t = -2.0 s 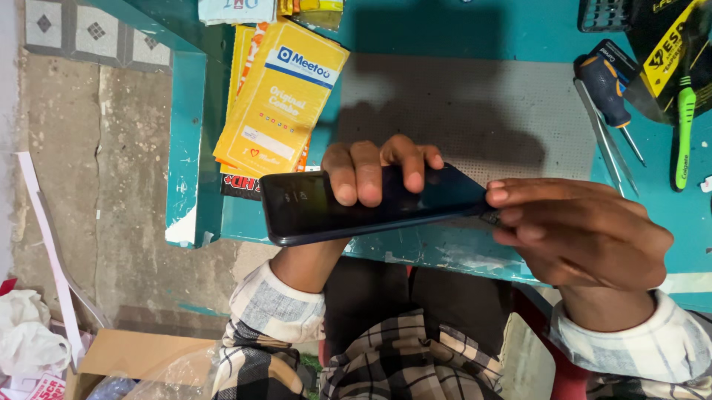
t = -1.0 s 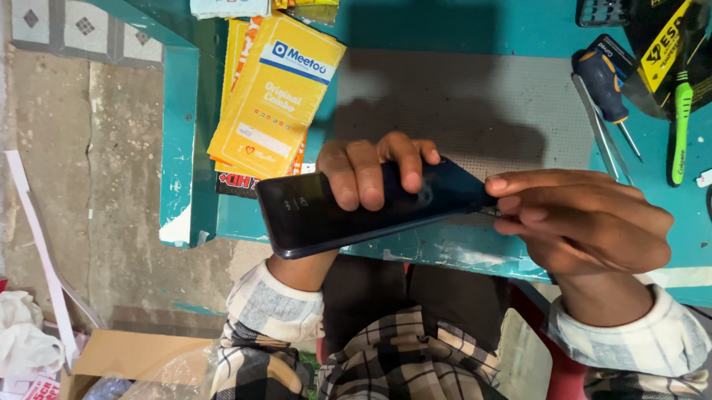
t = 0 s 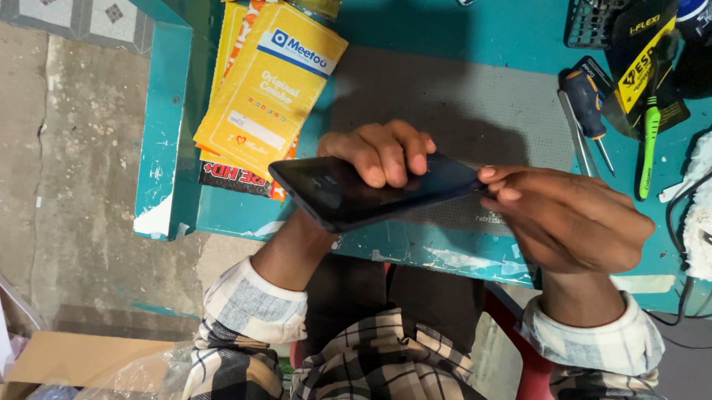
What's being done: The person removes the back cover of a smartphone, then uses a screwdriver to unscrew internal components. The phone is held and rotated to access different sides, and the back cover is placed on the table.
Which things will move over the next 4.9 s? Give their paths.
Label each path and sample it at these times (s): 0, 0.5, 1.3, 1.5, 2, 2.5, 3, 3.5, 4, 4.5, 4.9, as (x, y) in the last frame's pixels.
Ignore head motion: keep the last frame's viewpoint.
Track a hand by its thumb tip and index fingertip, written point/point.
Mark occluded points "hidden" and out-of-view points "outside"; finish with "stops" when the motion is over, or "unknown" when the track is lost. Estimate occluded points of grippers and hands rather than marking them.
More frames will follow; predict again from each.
dark blue smartphone: (373, 191) (385, 152) (393, 113) (390, 110) (393, 112) (384, 99) (390, 120) (386, 120) (395, 123) (394, 122) (386, 124)
small SIM card tray: (486, 192) (506, 170) (492, 166) (500, 161) (486, 168) (490, 162) (442, 170) (435, 173) (438, 176) (438, 175) (455, 170)
left hand: (341, 186)/(373, 187) (380, 178)/(390, 142) (371, 134)/(388, 100) (374, 127)/(390, 84) (380, 131)/(395, 89) (395, 113)/(392, 85) (387, 98)/(387, 91) (388, 99)/(386, 90) (396, 102)/(392, 98) (394, 102)/(393, 91) (388, 96)/(388, 100)
right hand: (482, 189)/(500, 189) (526, 159)/(536, 154) (495, 156)/(510, 139) (499, 166)/(525, 144) (488, 165)/(509, 144) (476, 147)/(486, 136) (454, 165)/(453, 156) (447, 171)/(446, 161) (447, 182)/(443, 168) (446, 179)/(443, 168) (442, 172)/(439, 160)

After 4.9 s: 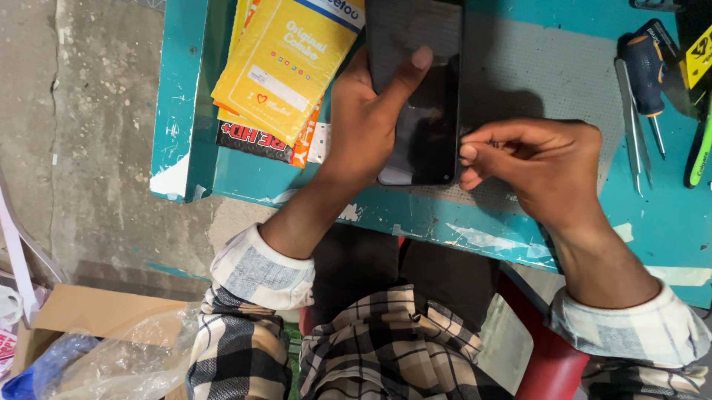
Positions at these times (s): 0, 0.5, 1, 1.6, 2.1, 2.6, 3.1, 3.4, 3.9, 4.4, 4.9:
dark blue smartphone: (417, 89) (416, 89) (416, 89) (401, 74) (400, 91) (371, 105) (346, 142) (347, 178) (356, 221) (340, 295) (340, 316)
small SIM card tray: (487, 144) (475, 142) (469, 145) (503, 131) (486, 165) (485, 174) (454, 249) (453, 257) (466, 292) (470, 335) (478, 341)
left hand: (423, 57)/(420, 62) (420, 55)/(420, 62) (423, 60)/(420, 65) (396, 47)/(402, 37) (372, 55)/(410, 68) (315, 115)/(379, 96) (264, 167)/(355, 135) (254, 199)/(354, 170) (250, 237)/(356, 201) (296, 253)/(329, 274) (291, 278)/(327, 289)
right hand: (472, 146)/(470, 133) (472, 147)/(471, 134) (467, 150)/(467, 142) (497, 139)/(489, 131) (481, 182)/(480, 149) (474, 177)/(493, 159) (456, 257)/(475, 267) (447, 246)/(475, 265) (467, 271)/(485, 298) (461, 320)/(483, 341) (486, 333)/(503, 336)

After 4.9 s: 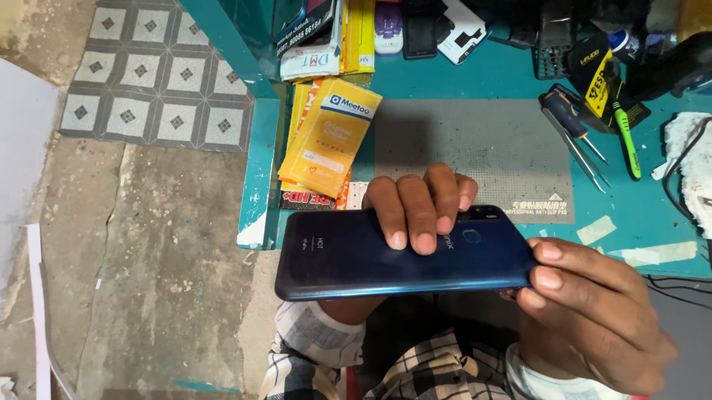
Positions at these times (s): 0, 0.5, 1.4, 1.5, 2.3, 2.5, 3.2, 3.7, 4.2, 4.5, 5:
dark blue smartphone: (405, 256) (404, 267) (388, 243) (390, 247) (396, 268) (397, 270) (401, 274) (397, 228) (398, 220) (398, 214) (417, 169)
small SIM card tray: (508, 293) (514, 308) (537, 309) (542, 310) (515, 296) (514, 291) (506, 274) (509, 242) hidden hidden hidden
left hand: (372, 230)/(392, 244) (376, 228)/(398, 253) (351, 308)/(379, 235) (352, 310)/(377, 238) (359, 340)/(384, 258) (367, 337)/(387, 258) (391, 351)/(405, 260) (372, 291)/(395, 220) (372, 282)/(398, 213) (373, 269)/(399, 205) (399, 193)/(412, 166)
right hand: (512, 285)/(525, 283) (521, 315)/(536, 308) (560, 304)/(553, 292) (565, 313)/(558, 292) (552, 327)/(547, 314) (545, 320)/(539, 306) (541, 310)/(513, 279) (502, 231)/(532, 230) (515, 230)/(511, 218) (511, 223)/(519, 213) (495, 179)/(501, 170)

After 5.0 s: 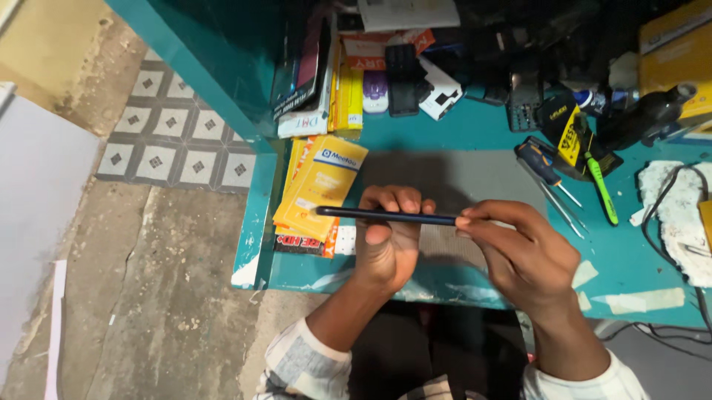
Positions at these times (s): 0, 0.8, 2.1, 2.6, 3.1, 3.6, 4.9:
dark blue smartphone: (392, 217) (382, 208) (494, 184) (466, 198) (464, 204) (464, 202) (455, 203)
flat dark phone panel with blue edge: (285, 61) (285, 61) (285, 61) (287, 57) (275, 55) (309, 42) (289, 68)
left hand: (374, 239)/(390, 213) (356, 223)/(378, 211) (447, 228)/(453, 218) (307, 73)/(291, 59) (272, 71)/(264, 45) (291, 83)/(285, 72) (340, 105)/(349, 96)
right hand: (465, 225)/(466, 218) (431, 237)/(430, 215) (531, 156)/(531, 163) (502, 166)/(499, 164) (494, 176)/(494, 176) (492, 179)/(493, 178) (479, 180)/(481, 174)

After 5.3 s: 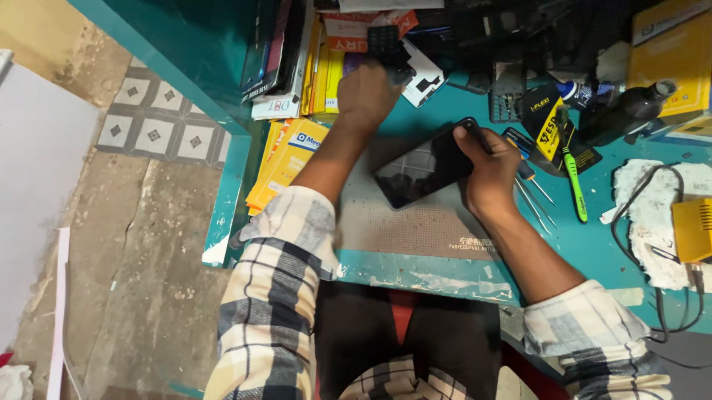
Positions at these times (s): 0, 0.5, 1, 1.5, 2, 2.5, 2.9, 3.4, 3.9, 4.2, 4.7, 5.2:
dark blue smartphone: (431, 164) (435, 156) (424, 116) (378, 31) (390, 77) (401, 117) stops
navy blue keypad phone: (398, 74) (396, 71) (326, 125) (313, 133) (382, 180) (416, 206) (424, 218) (403, 212) (398, 216) (395, 209) (400, 219) (384, 203)
black keypad phone: (385, 42) (386, 46) (385, 68) (385, 68) hidden hidden hidden hidden hidden hidden hidden hidden
left hand: (413, 79)/(385, 67) (418, 64)/(389, 70) (277, 92)/(299, 103) (253, 83)/(298, 82) (339, 158)/(355, 142) (375, 185)/(383, 174) (403, 240)/(396, 184) (412, 236)/(388, 184) (420, 237)/(385, 190) (418, 239)/(379, 185) (399, 218)/(377, 179) (360, 189)/(352, 172)
right hand: (455, 125)/(454, 128) (464, 114)/(463, 115) (477, 78)/(462, 82) outside unknown

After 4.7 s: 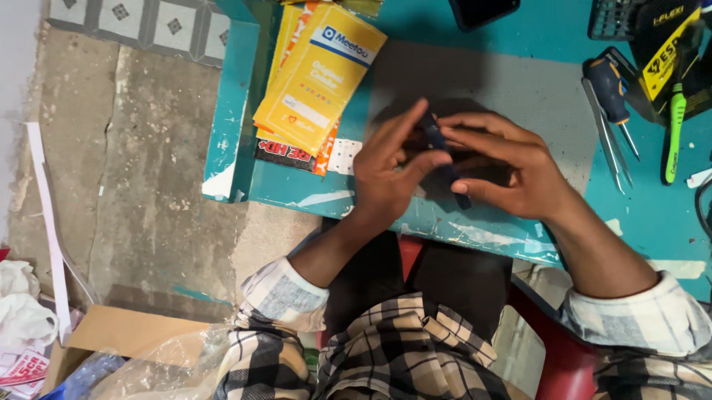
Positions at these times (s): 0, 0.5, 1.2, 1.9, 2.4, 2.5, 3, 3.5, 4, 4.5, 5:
navy blue keypad phone: (444, 158) (425, 135) (424, 135) (424, 136) (422, 139) (422, 139) (426, 145) (431, 149) (430, 148) (433, 154) (445, 153)
left hand: (441, 157)/(420, 103) (398, 114)/(385, 90) (407, 121)/(374, 90) (406, 122)/(384, 85) (408, 126)/(384, 86) (410, 128)/(385, 87) (419, 139)/(388, 97) (424, 144)/(394, 99) (435, 152)/(403, 106) (453, 168)/(420, 116) (457, 181)/(435, 122)
right hand: (456, 191)/(445, 133) (474, 175)/(463, 152) (466, 168)/(459, 144) (464, 168)/(456, 144) (467, 172)/(460, 154) (467, 172)/(462, 155) (466, 177)/(459, 152) (462, 176)/(456, 154) (459, 172)/(460, 158) (454, 174)/(461, 160) (460, 172)/(468, 163)

